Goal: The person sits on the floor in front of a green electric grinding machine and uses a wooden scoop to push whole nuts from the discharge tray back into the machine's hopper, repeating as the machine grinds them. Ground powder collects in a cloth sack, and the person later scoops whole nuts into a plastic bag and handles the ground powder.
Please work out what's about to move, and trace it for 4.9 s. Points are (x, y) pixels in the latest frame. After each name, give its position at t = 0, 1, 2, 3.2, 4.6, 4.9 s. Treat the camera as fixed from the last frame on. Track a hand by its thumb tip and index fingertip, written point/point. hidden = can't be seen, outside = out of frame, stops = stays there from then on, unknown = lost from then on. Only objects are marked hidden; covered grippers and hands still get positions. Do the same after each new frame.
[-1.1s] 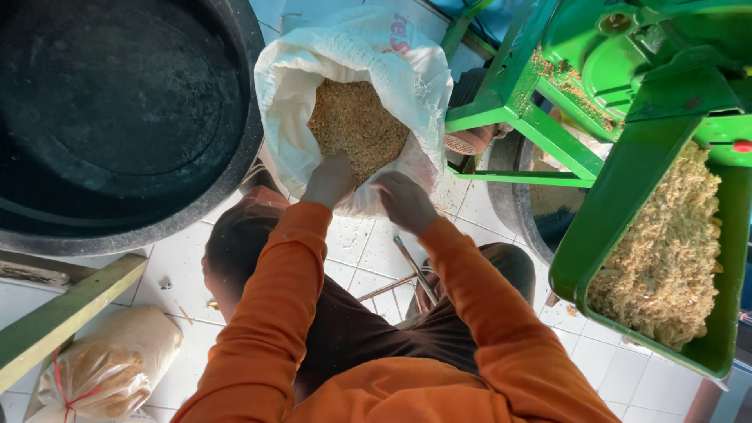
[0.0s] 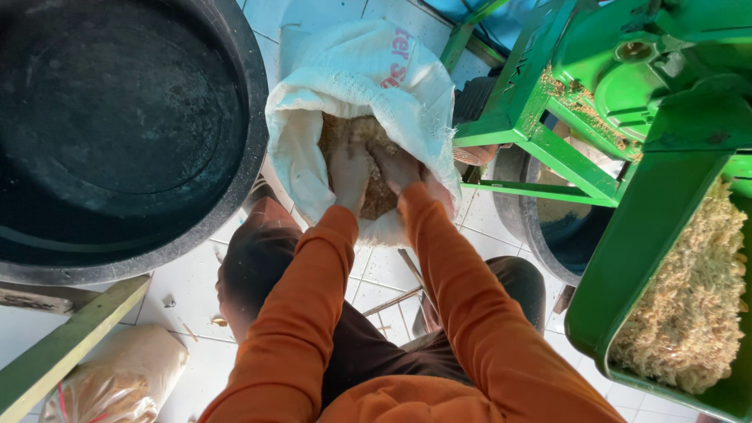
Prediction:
handful of coarse brown grain: (371, 159) (367, 150) (413, 154) (606, 163) hidden hidden
left hand: (359, 117)/(353, 106) (365, 123)/(363, 113) (416, 131)/(409, 109) (589, 204)/(602, 175) (578, 233)/(602, 207) (619, 247)/(651, 221)
right hand: (365, 127)/(392, 108) (372, 121)/(365, 116) (407, 145)/(412, 114) (602, 167)/(626, 126) (657, 202)/(651, 188) (630, 264)/(629, 258)

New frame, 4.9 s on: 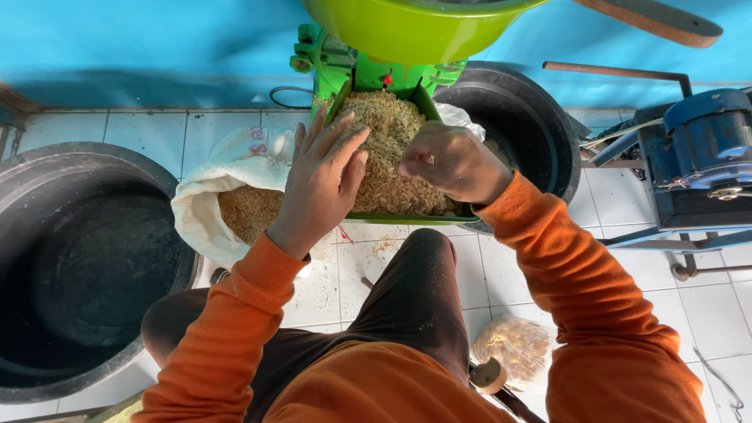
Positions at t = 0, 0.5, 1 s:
left hand: (362, 156)/(365, 131) (356, 130)/(362, 111) (376, 176)/(376, 170)
right hand: (403, 167)/(408, 165) (416, 125)/(412, 119) (410, 105)/(411, 102)

